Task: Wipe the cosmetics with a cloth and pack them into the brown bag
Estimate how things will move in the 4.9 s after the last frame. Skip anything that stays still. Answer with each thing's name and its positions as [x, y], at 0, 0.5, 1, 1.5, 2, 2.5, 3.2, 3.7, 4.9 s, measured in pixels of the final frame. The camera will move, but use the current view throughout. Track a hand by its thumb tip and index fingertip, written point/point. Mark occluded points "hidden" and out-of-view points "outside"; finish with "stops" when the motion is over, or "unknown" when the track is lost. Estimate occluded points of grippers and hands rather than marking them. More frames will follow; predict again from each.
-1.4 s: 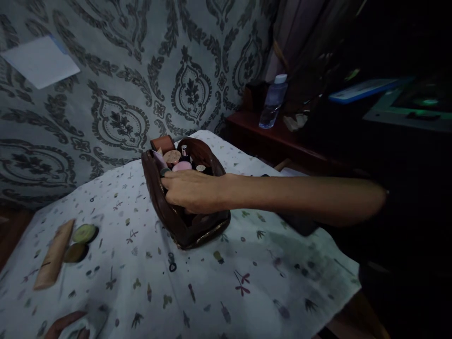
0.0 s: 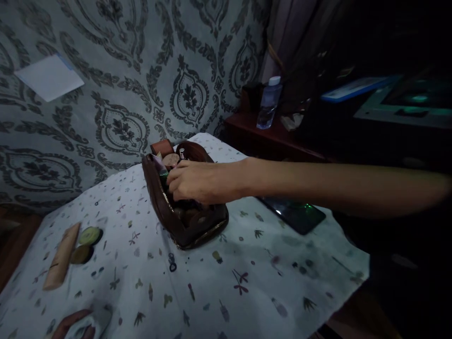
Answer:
white cloth: hidden hidden [61, 337] outside outside [56, 320] [81, 300] [73, 310] [94, 306]
small cream and yellow jar: hidden hidden hidden outside outside [100, 300] [103, 299] [104, 299] [110, 285]
right hand: [186, 196]/[189, 203] [195, 197]/[196, 211] [142, 202]/[152, 212] [83, 306]/[78, 300] outside/[53, 331] [113, 301]/[108, 284] [111, 304]/[113, 287] [111, 309]/[109, 287] [123, 288]/[116, 280]

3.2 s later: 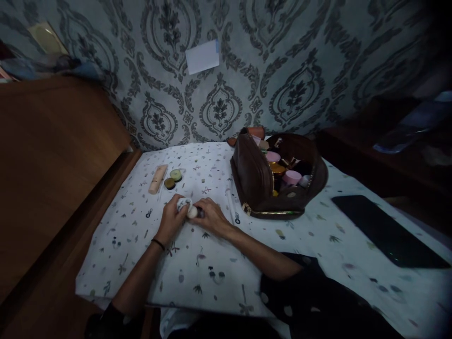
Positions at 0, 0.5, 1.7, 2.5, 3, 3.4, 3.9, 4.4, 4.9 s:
white cloth: [184, 204] [182, 206] [191, 211] [180, 207] [179, 206] [181, 206] [185, 209] [183, 207] [186, 208]
small cream and yellow jar: [193, 212] [194, 212] [199, 207] [195, 213] [192, 206] [194, 203] [195, 201] [191, 212] [196, 205]
left hand: [189, 204]/[188, 204] [191, 206]/[186, 205] [197, 215]/[197, 211] [188, 204]/[184, 203] [187, 202]/[185, 202] [189, 204]/[186, 202] [191, 208]/[191, 204] [187, 207]/[189, 203] [182, 217]/[194, 207]
right hand: [190, 220]/[192, 211] [190, 222]/[191, 210] [199, 215]/[197, 208] [192, 222]/[192, 211] [192, 214]/[195, 202] [193, 209]/[196, 199] [200, 196]/[199, 203] [190, 210]/[200, 211] [194, 204]/[201, 204]

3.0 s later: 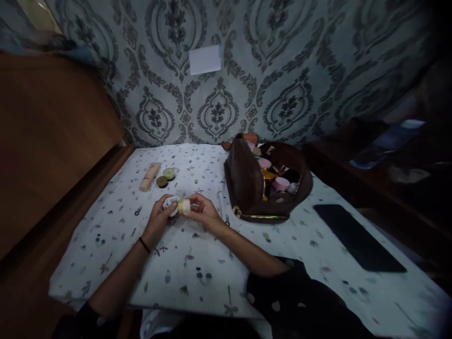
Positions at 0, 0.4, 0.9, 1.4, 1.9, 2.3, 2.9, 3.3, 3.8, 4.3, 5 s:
small cream and yellow jar: [184, 205] [187, 202] [189, 200] [184, 210] [189, 204] [190, 199] [190, 200] [187, 206] [186, 205] [190, 198] [186, 206]
left hand: [179, 201]/[177, 201] [181, 203]/[178, 201] [183, 207]/[183, 203] [178, 206]/[180, 202] [173, 216]/[186, 206] [172, 219]/[186, 209] [174, 215]/[185, 205] [178, 207]/[181, 201] [181, 206]/[180, 200] [186, 207]/[184, 202] [184, 208]/[179, 200]
right hand: [183, 214]/[187, 202] [184, 208]/[188, 198] [193, 196]/[191, 203] [182, 209]/[191, 210] [186, 203]/[193, 204] [195, 196]/[190, 200] [188, 206]/[187, 198] [190, 206]/[186, 200] [189, 207]/[189, 202] [188, 205]/[195, 194] [188, 213]/[189, 202]

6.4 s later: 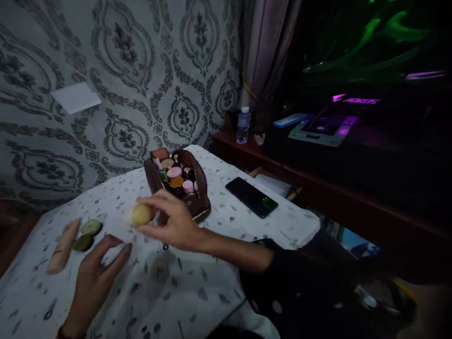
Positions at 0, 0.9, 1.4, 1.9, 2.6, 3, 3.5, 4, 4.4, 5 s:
white cloth: [113, 254] [158, 216] [153, 220] hidden hidden [98, 272] [101, 269] [103, 271] [106, 267] [118, 270]
small cream and yellow jar: [141, 215] [169, 193] hidden hidden hidden hidden hidden hidden hidden hidden
dark jar with olive-gold lid: [83, 243] [83, 243] [83, 243] [83, 243] [82, 242] [118, 257] [127, 254] [126, 258] [127, 251] [134, 254]
left hand: [129, 244]/[125, 246] [157, 210]/[166, 192] [153, 214]/[163, 195] unknown
right hand: [134, 228]/[135, 202] [170, 191]/[169, 191] [173, 190]/[172, 189] [162, 216]/[162, 221] [116, 271]/[118, 272] [113, 265]/[115, 250] [114, 268]/[121, 252] [117, 281]/[117, 252] [117, 272]/[126, 246] [117, 275]/[127, 251]

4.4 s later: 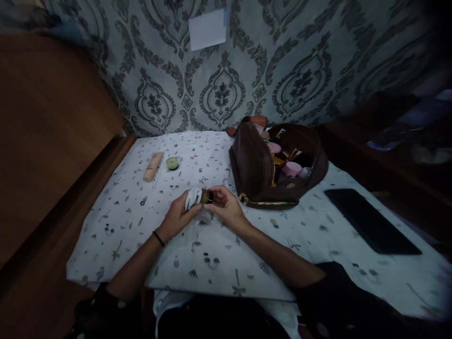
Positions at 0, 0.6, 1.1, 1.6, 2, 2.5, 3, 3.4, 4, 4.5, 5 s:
white cloth: [193, 199] [201, 206] [187, 202] [195, 207] [195, 207] [192, 203] [200, 204] [190, 208] [281, 193] [280, 201] [283, 207]
dark jar with olive-gold lid: [207, 196] [211, 201] [201, 204] [211, 193] [212, 197] [206, 207] [212, 200] [220, 198] [425, 144] [350, 134] [311, 148]
left hand: [200, 203]/[199, 199] [197, 208]/[206, 196] [194, 196]/[192, 202] [202, 203]/[196, 211] [202, 203]/[198, 209] [200, 200]/[198, 202] [196, 209]/[205, 200] [199, 205]/[199, 204] [265, 187]/[278, 188] [270, 195]/[278, 194] [272, 197]/[278, 202]
right hand: [202, 207]/[208, 191] [200, 209]/[207, 196] [202, 217]/[205, 199] [207, 201]/[214, 188] [208, 204]/[209, 191] [204, 215]/[201, 201] [204, 210]/[205, 199] [206, 209]/[211, 196] [343, 164]/[343, 146] [309, 155]/[306, 136] [282, 166]/[281, 151]

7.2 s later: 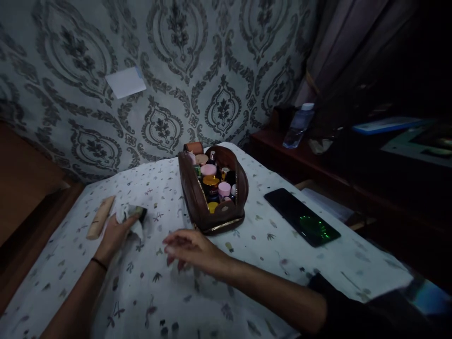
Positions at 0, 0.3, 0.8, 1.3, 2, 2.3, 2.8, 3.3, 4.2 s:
white cloth: [131, 221] [145, 244] [133, 246] [147, 247] [143, 250] [143, 253] [151, 247] [136, 252] [143, 268]
dark jar with light green lid: [138, 214] [164, 232] [160, 239] [167, 236] [159, 241] [163, 233] [168, 233] [155, 254] [164, 237]
left hand: [142, 214]/[136, 215] [158, 241]/[159, 230] [138, 240]/[139, 228] [148, 251]/[154, 230] [142, 247]/[144, 234] [143, 250]/[150, 242] [141, 260]/[153, 241] [138, 249]/[146, 244] [150, 255]/[152, 260]
right hand: [162, 251]/[164, 246] [155, 240]/[156, 233] [152, 247]/[158, 234] [155, 242]/[164, 234] [152, 248]/[153, 234] [157, 242]/[161, 230] [155, 247]/[164, 229] [149, 273]/[150, 245] [150, 256]/[164, 233]

